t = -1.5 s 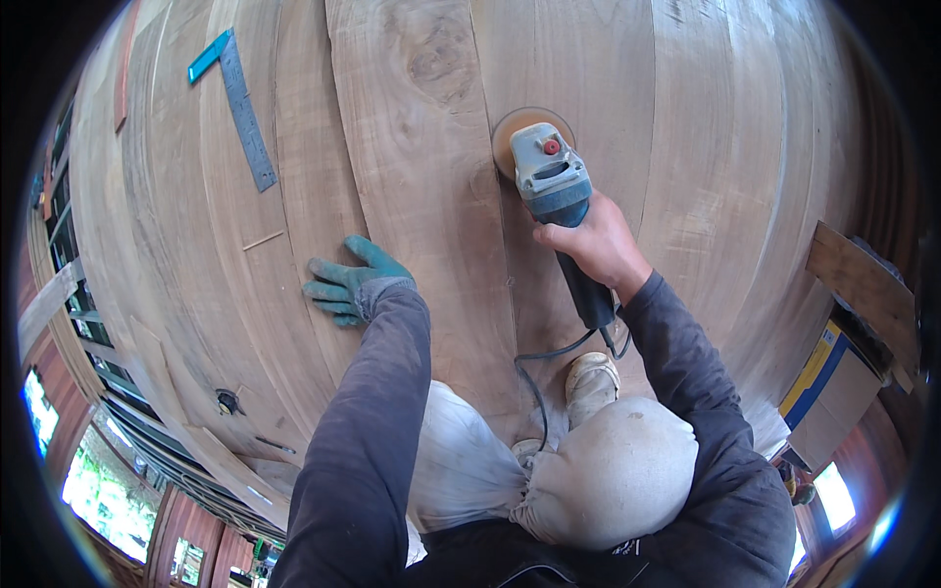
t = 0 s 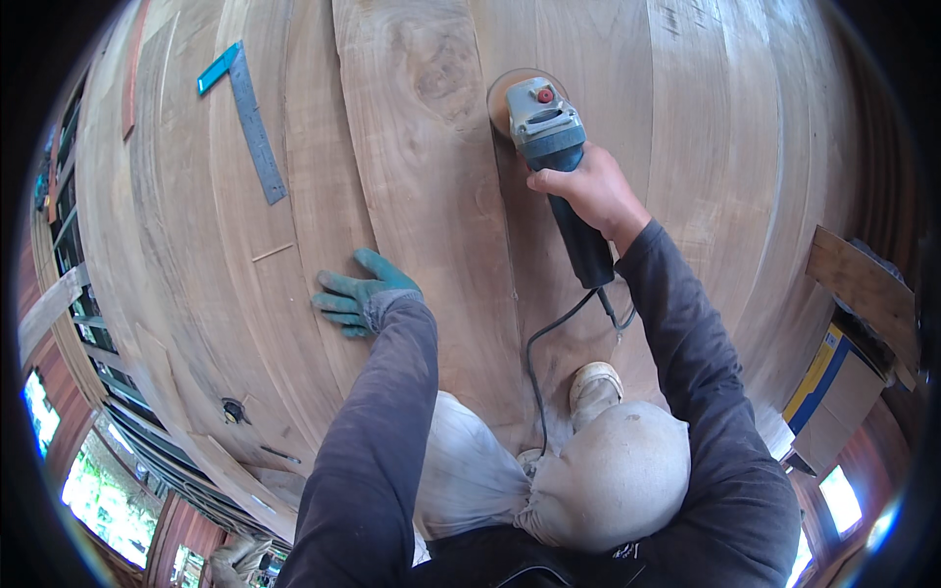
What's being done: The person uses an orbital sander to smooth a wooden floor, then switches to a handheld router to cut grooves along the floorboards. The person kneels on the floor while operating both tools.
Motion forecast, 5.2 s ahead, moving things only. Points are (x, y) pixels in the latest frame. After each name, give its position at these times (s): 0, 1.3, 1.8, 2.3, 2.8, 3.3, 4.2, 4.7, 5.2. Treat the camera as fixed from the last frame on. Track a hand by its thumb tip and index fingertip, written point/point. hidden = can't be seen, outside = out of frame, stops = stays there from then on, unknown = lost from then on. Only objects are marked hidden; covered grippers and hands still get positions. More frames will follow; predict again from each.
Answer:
corded grey-blue disc sander: (560, 169) (542, 76) (582, 255) (576, 262) (572, 258) (571, 246) (573, 224) (573, 274) (570, 270)
right hand: (535, 178)/(543, 165) (512, 78)/(526, 84) (560, 263)/(565, 237) (555, 275)/(563, 246) (551, 273)/(559, 243) (549, 261)/(556, 235) (549, 241)/(555, 221) (553, 291)/(559, 260) (552, 285)/(560, 255)

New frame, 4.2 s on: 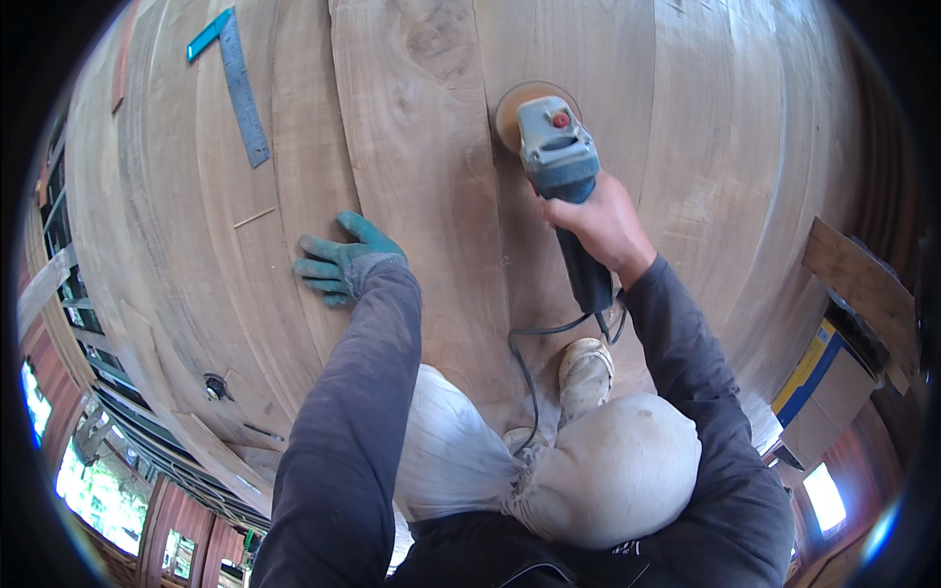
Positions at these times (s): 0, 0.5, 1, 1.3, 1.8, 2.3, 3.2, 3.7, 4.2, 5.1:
corded grey-blue disc sander: (569, 191) (568, 244) (564, 239) (566, 225) (564, 181) (561, 163) (668, 281) (671, 336) (624, 317) (593, 249)
right hand: (544, 207)/(549, 188) (546, 260)/(553, 230) (545, 254)/(554, 225) (544, 241)/(552, 213) (540, 198)/(548, 177) (537, 177)/(547, 162) (634, 284)/(631, 259) (656, 315)/(652, 292) (629, 269)/(584, 264) (625, 335)/(618, 335)

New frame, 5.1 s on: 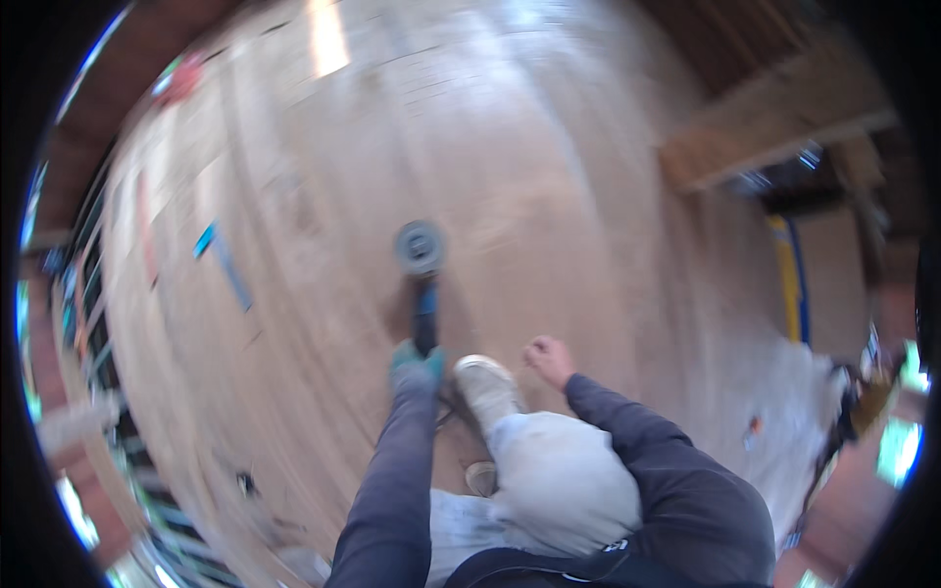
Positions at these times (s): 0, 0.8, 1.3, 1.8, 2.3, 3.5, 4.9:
silver and blue trim router with clear base and edge guide: hidden (860, 126) (860, 126) (860, 126) (860, 126) (846, 106) hidden
left hand: (438, 351)/(417, 348) (408, 587)/(404, 580) (604, 504)/(595, 488) unknown
right hand: (525, 347)/(526, 353) (657, 578)/(653, 572) (737, 562)/(735, 559) (809, 487)/(800, 493) (858, 308)/(852, 309) (842, 117)/(841, 114) unknown

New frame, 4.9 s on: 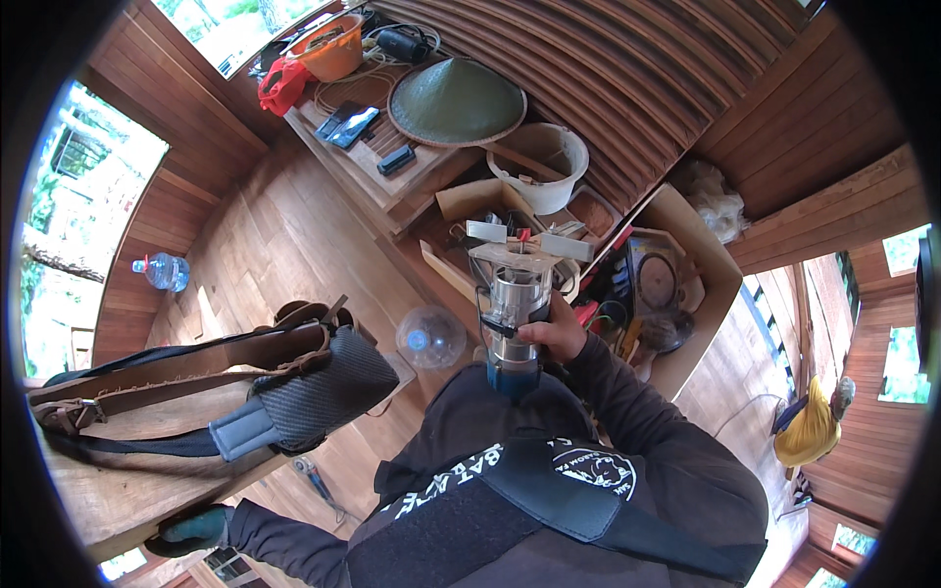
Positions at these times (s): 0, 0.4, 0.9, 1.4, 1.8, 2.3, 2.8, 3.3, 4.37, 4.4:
silver and blue trim router with clear base and edge guide: (516, 316) (513, 327) (515, 330) (507, 335) (509, 337) stops
left hand: (161, 512)/(147, 526) (159, 506)/(145, 535) (162, 484)/(140, 518) stops
right hand: (520, 336)/(500, 288) (511, 351)/(501, 284) (525, 351)/(495, 304) (517, 355)/(487, 308) (518, 356)/(490, 307) (520, 359)/(488, 314) (521, 359)/(491, 316) (525, 359)/(492, 320) (528, 350)/(492, 325) (528, 350)/(493, 325)

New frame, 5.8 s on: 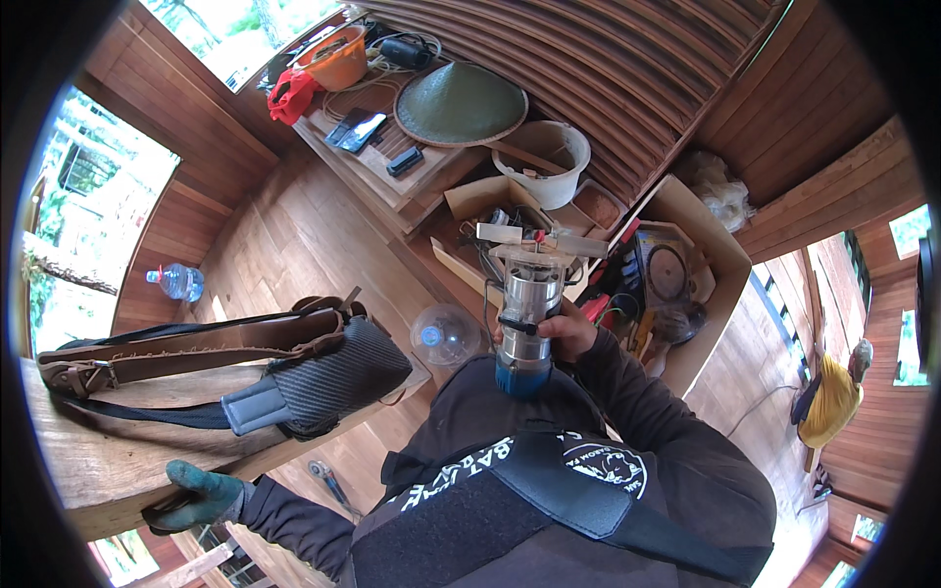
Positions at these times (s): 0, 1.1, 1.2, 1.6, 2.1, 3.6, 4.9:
silver and blue trim router with clear base and edge guide: (526, 316) (526, 314) (526, 314) (526, 314) (527, 313) (488, 335) (490, 463)
left hand: (172, 457)/(146, 496) (172, 459)/(146, 494) (171, 457)/(145, 493) (171, 458)/(145, 494) (172, 459)/(146, 493) (349, 518)/(301, 465) (537, 462)/(508, 440)
right hand: (543, 332)/(505, 304) (544, 330)/(505, 303) (542, 330)/(505, 302) (542, 331)/(505, 303) (542, 330)/(503, 302) (503, 343)/(463, 314) (522, 491)/(551, 455)

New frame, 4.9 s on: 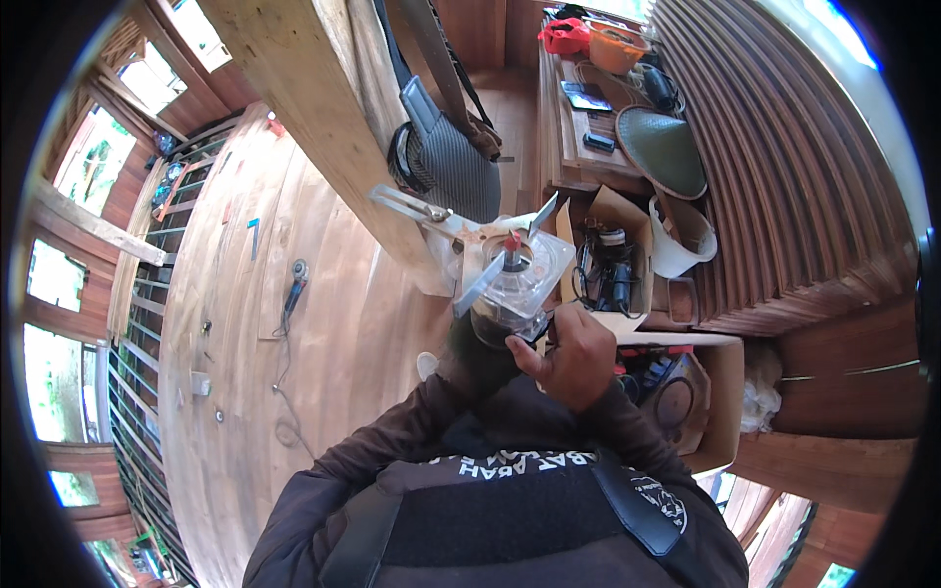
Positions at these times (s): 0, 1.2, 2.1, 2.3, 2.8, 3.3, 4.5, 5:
silver and blue trim router with clear base and edge guide: (507, 301) (503, 326) (522, 324) (510, 330) (490, 335) (507, 342) (503, 342) (508, 349)
left hand: (530, 345)/(529, 308) (521, 364)/(519, 330) (492, 336)/(507, 275) (483, 328)/(511, 290) (428, 293)/(494, 274) (473, 340)/(516, 292) (479, 348)/(513, 297) (489, 366)/(518, 302)
right hand: (508, 343)/(558, 333) (501, 375)/(538, 385) (521, 406)/(525, 333) (516, 415)/(519, 345) (512, 429)/(509, 357) (518, 427)/(517, 356) (524, 422)/(509, 355) (529, 427)/(509, 359)

